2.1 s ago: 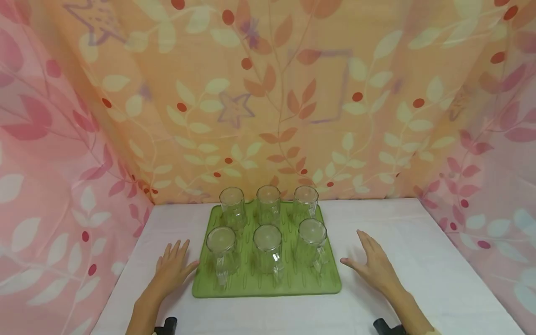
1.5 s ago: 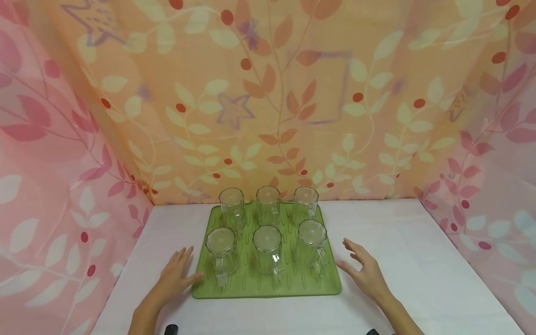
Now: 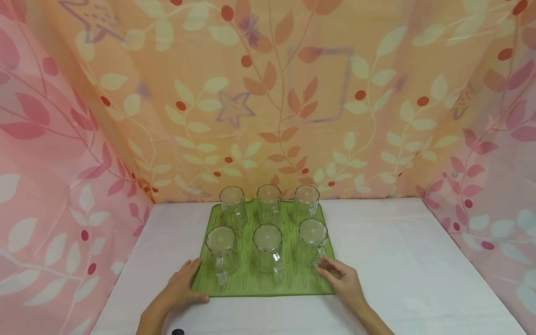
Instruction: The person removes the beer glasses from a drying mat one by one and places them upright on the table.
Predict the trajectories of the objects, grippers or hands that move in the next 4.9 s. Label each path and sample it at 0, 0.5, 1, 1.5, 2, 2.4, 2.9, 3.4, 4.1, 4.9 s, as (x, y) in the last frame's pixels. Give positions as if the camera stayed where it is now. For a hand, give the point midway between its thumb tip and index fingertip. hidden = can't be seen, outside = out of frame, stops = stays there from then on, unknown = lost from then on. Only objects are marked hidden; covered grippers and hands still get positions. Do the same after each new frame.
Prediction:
clear glass beer mug: (312, 242) (312, 242) (310, 243) (312, 243) (312, 243) (311, 243) (311, 244) (311, 247) (320, 231) (318, 217)
right hand: (318, 267) (320, 267) (316, 267) (319, 267) (320, 265) (323, 264) (326, 265) (331, 263) (342, 248) (342, 234)

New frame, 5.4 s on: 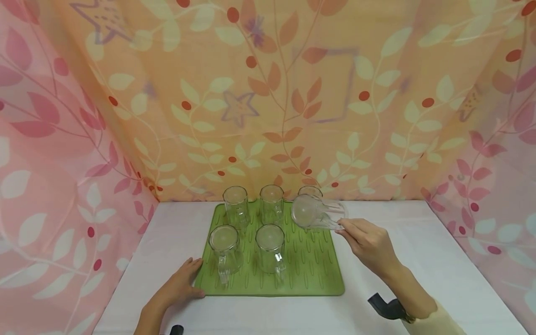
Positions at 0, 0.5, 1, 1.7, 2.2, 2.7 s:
clear glass beer mug: (317, 213) (309, 210) (302, 210) (295, 209) (292, 208) (286, 208)
right hand: (337, 228) (328, 223) (320, 223) (311, 221) (307, 220) (302, 220)

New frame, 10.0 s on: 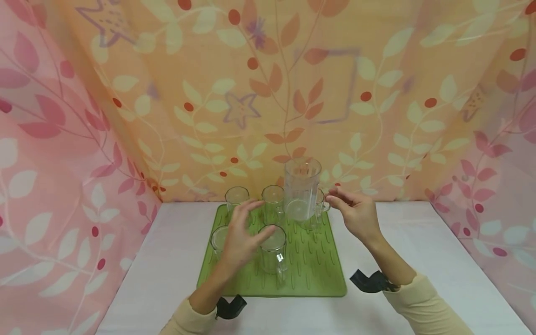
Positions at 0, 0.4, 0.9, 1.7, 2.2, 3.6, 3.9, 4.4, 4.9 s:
clear glass beer mug: (301, 189) (319, 181) (338, 172) (348, 181) (349, 197) stops
left hand: (268, 216) (250, 218) (224, 222) (195, 249) (195, 260) (206, 281) stops
right hand: (328, 194) (342, 188) (359, 183) (366, 193) (364, 205) (358, 213) (358, 213) (359, 223) (347, 232)

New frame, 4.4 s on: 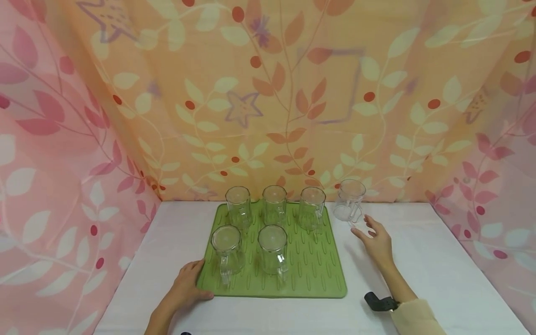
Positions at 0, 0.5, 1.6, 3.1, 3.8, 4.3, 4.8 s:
right hand: (360, 224) (348, 233) (301, 260) (279, 275) (285, 274) (292, 265) (297, 260)

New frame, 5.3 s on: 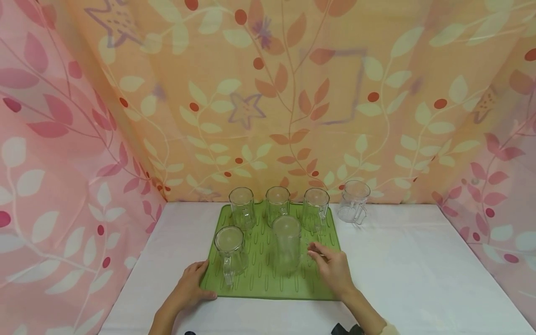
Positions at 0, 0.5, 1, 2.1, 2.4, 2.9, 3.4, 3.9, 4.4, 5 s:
clear glass beer mug: (286, 244) (301, 228) (311, 217) (311, 216) (311, 215) (311, 212) (311, 206) (308, 203) (304, 204) (299, 205)
right hand: (308, 251) (323, 236) (332, 228) (334, 226) (334, 225) (334, 224) (332, 219) (329, 216) (325, 217) (321, 221)

